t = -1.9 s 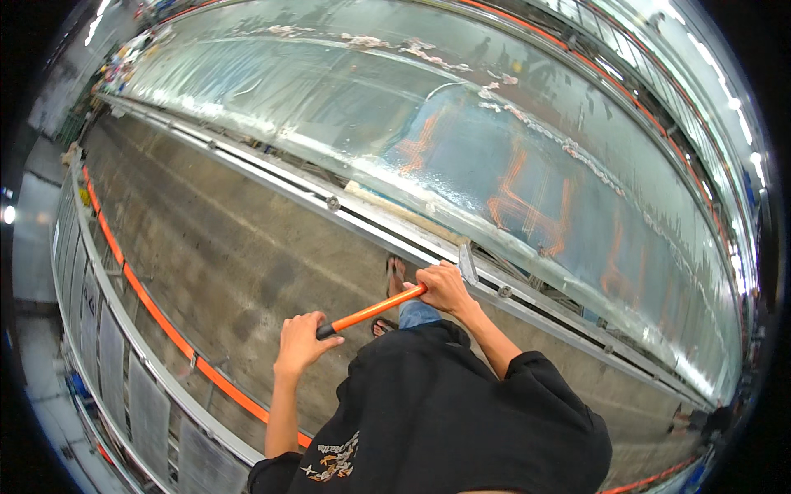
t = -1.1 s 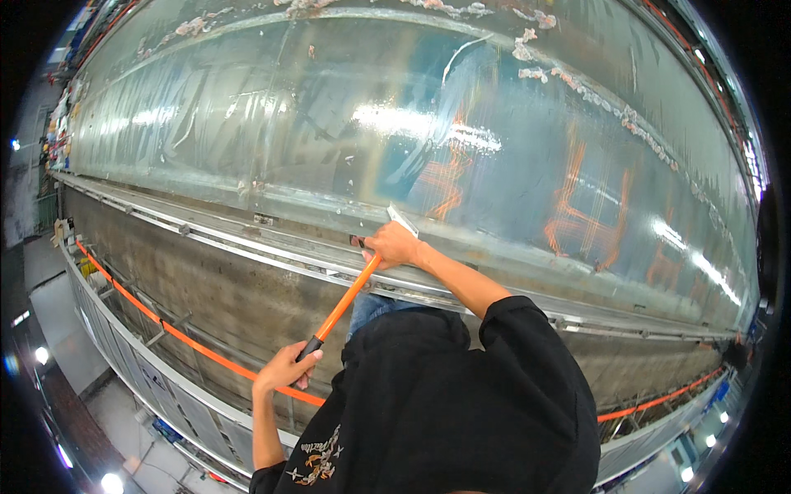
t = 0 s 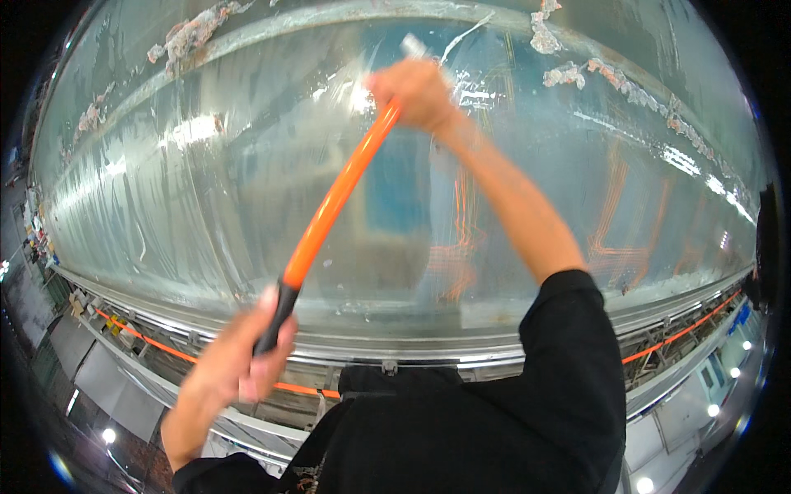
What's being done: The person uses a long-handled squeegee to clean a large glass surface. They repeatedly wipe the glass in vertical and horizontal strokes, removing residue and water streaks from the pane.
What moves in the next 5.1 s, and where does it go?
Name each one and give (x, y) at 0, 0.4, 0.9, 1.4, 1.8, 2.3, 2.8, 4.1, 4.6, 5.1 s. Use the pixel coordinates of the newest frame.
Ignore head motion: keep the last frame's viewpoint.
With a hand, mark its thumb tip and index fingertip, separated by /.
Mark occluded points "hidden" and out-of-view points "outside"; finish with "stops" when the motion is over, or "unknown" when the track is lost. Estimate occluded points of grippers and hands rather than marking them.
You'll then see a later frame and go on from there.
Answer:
long-handled orange scraper squeegee: (339, 194) (323, 280) (352, 373) (343, 169) (320, 319) (357, 385) (349, 142) (365, 239) (347, 342) (378, 392)
left hand: (267, 292)/(283, 344) (272, 363)/(291, 393) (301, 422)/(306, 442) (255, 273)/(265, 336) (276, 393)/(287, 425) (318, 439)/(321, 461) (267, 242)/(275, 304) (293, 339)/(308, 396) (312, 410)/(325, 440) (342, 448)/(348, 471)
right hand: (364, 90)/(388, 100) (337, 204)/(353, 203) (359, 330)/(381, 331) (363, 77)/(392, 87) (321, 249)/(345, 245) (361, 321)/(382, 327) (387, 49)/(408, 64) (378, 132)/(406, 144) (346, 267)/(367, 262) (376, 329)/(399, 329)

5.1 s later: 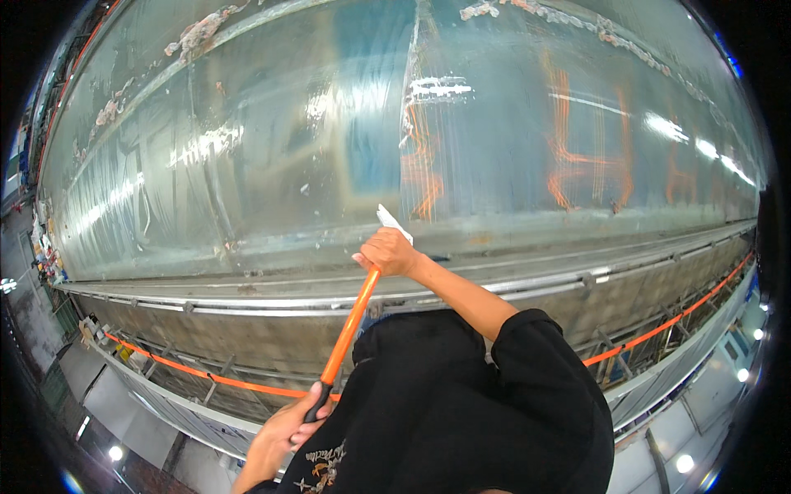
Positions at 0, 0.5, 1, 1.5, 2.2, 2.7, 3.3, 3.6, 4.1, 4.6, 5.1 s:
long-handled orange scraper squeegee: (355, 317) (343, 56) (329, 273) (365, 311) (357, 86) (355, 330) (365, 63) (333, 289) (371, 299) (384, 36) (368, 324)
left hand: (312, 384)/(318, 416) (281, 103)/(284, 119) (291, 341)/(303, 374) (332, 381)/(338, 417) (305, 134)/(312, 159) (322, 398)/(334, 424) (313, 114)/(322, 138) (298, 357)/(309, 388) (333, 373)/(341, 412) (341, 67)/(351, 86) (336, 389)/(347, 414)
right hand: (355, 256)/(378, 257) (363, 14)/(379, 24) (329, 209)/(350, 209) (362, 247)/(385, 249) (362, 41)/(377, 46) (347, 282)/(368, 279) (367, 20)/(386, 30) (340, 239)/(356, 229) (366, 251)/(392, 241) outside/(408, 2) (363, 271)/(385, 267)

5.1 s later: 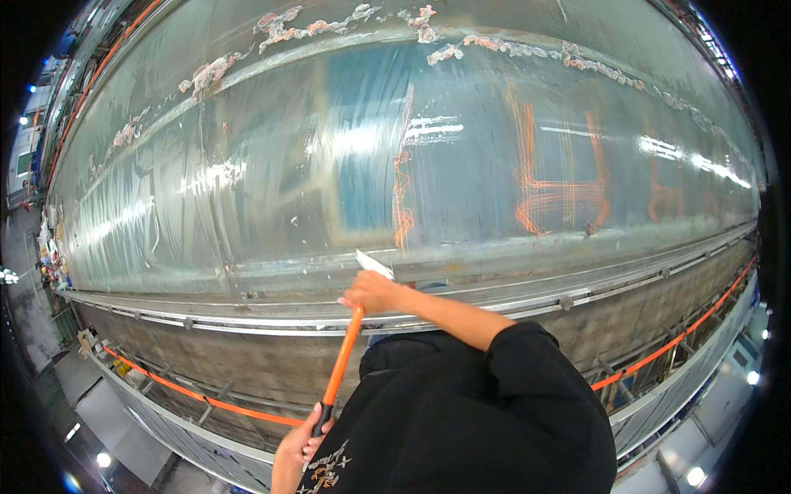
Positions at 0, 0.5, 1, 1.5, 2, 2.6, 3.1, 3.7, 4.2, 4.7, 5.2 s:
long-handled orange scraper squeegee: (346, 346) (358, 274) (373, 99) (354, 360) (371, 140) (350, 347) (369, 276) (369, 185) (394, 362) (384, 176) (372, 240)
left hand: (316, 402)/(325, 426) (324, 347)/(331, 386) (333, 143)/(343, 158) (327, 417)/(337, 440) (333, 200)/(343, 227) (320, 403)/(331, 429) (338, 350)/(347, 387) (335, 239)/(347, 269) (366, 417)/(377, 444) (345, 237)/(358, 274) (349, 299)/(362, 331)
right hand: (343, 299)/(363, 296) (351, 227)/(374, 228) (371, 63)/(388, 69) (345, 316)/(363, 314) (365, 96)/(384, 101) (345, 301)/(363, 295) (361, 227)/(385, 226) (365, 137)/(382, 139) (385, 308)/(404, 308) (376, 127)/(395, 134) (365, 185)/(380, 185)

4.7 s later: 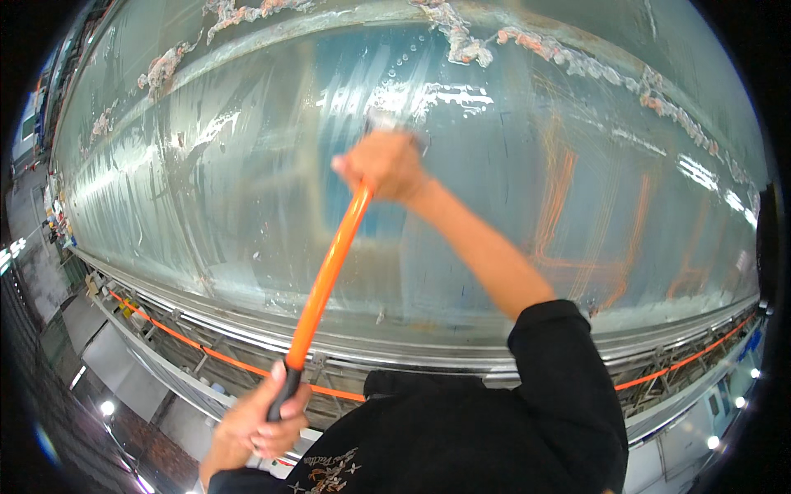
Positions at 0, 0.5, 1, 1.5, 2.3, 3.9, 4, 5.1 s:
long-handled orange scraper squeegee: (332, 264) (328, 308) (364, 389) (367, 146) (328, 397) (366, 353) (355, 335) (386, 396)
left hand: (277, 356)/(285, 408) (297, 375)/(306, 410) (330, 441)/(333, 466) (291, 247)/(297, 312) (301, 439)/(307, 461) (319, 422)/(323, 461) (311, 415)/(316, 457) (357, 440)/(357, 464)
right hand: (342, 161)/(371, 169) (331, 224)/(353, 222) (362, 328)/(385, 333) (380, 52)/(410, 63) (329, 353)/(349, 348) (360, 283)/(392, 277) (356, 264)/(389, 259) (387, 338)/(411, 337)

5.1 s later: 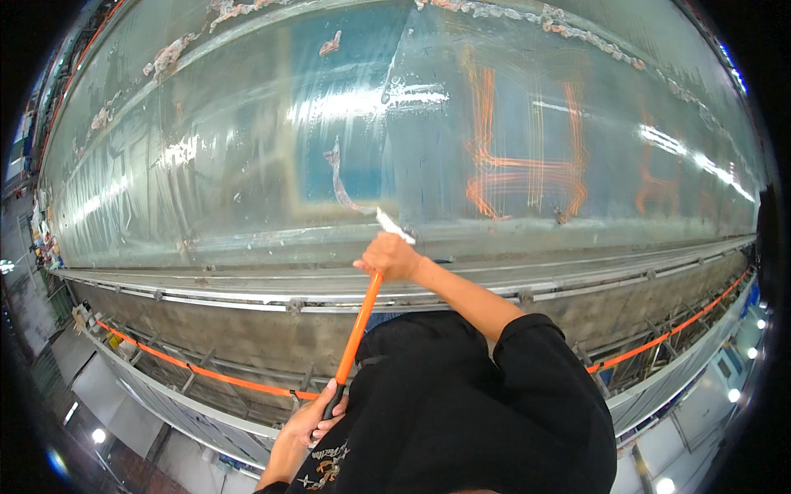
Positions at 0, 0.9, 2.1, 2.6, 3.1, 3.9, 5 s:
long-handled orange scraper squeegee: (360, 325) (361, 231) (335, 176) (337, 325) (346, 95) (353, 335) (336, 274)
left hand: (332, 379)/(335, 414) (324, 301)/(333, 338) (286, 234)/(292, 275) (294, 372)/(296, 401) (274, 149)/(272, 186) (318, 380)/(321, 397) (292, 341)/(298, 379)
right hand: (357, 266)/(381, 265) (357, 168)/(377, 175) (343, 126)/(365, 129) (349, 273)/(372, 271) (356, 52)/(380, 60) (363, 286)/(385, 284) (337, 223)/(355, 227)

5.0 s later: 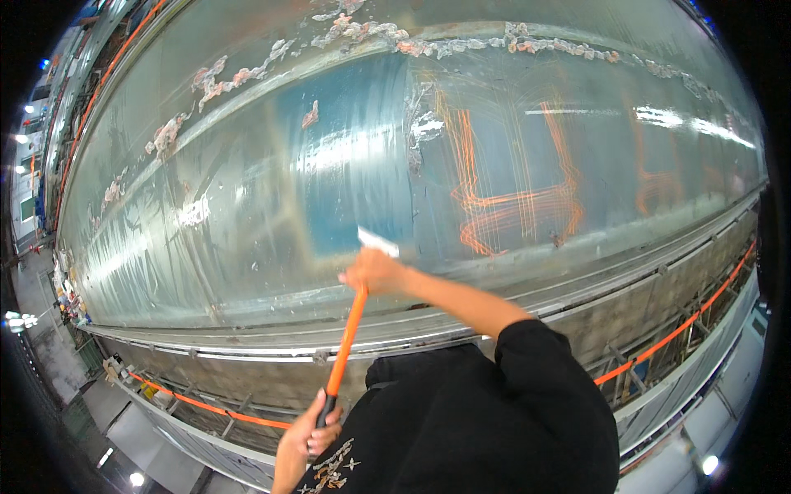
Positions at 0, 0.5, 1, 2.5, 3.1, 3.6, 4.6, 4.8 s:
long-handled orange scraper squeegee: (350, 330) (354, 275) (339, 220) (356, 281) (389, 345) (356, 114) (373, 204) (364, 95)
left hand: (319, 391)/(328, 422) (320, 346)/(329, 385) (303, 281)/(310, 319) (327, 346)/(338, 383) (367, 403)/(372, 440) (315, 163)/(324, 188) (342, 267)/(349, 313) (329, 133)/(335, 163)
right hand: (345, 283)/(363, 283) (345, 221)/(370, 221) (337, 164)/(359, 167) (349, 228)/(368, 227) (380, 287)/(402, 287) (361, 61)/(376, 68) (366, 144)/(389, 148) (359, 47)/(379, 56)

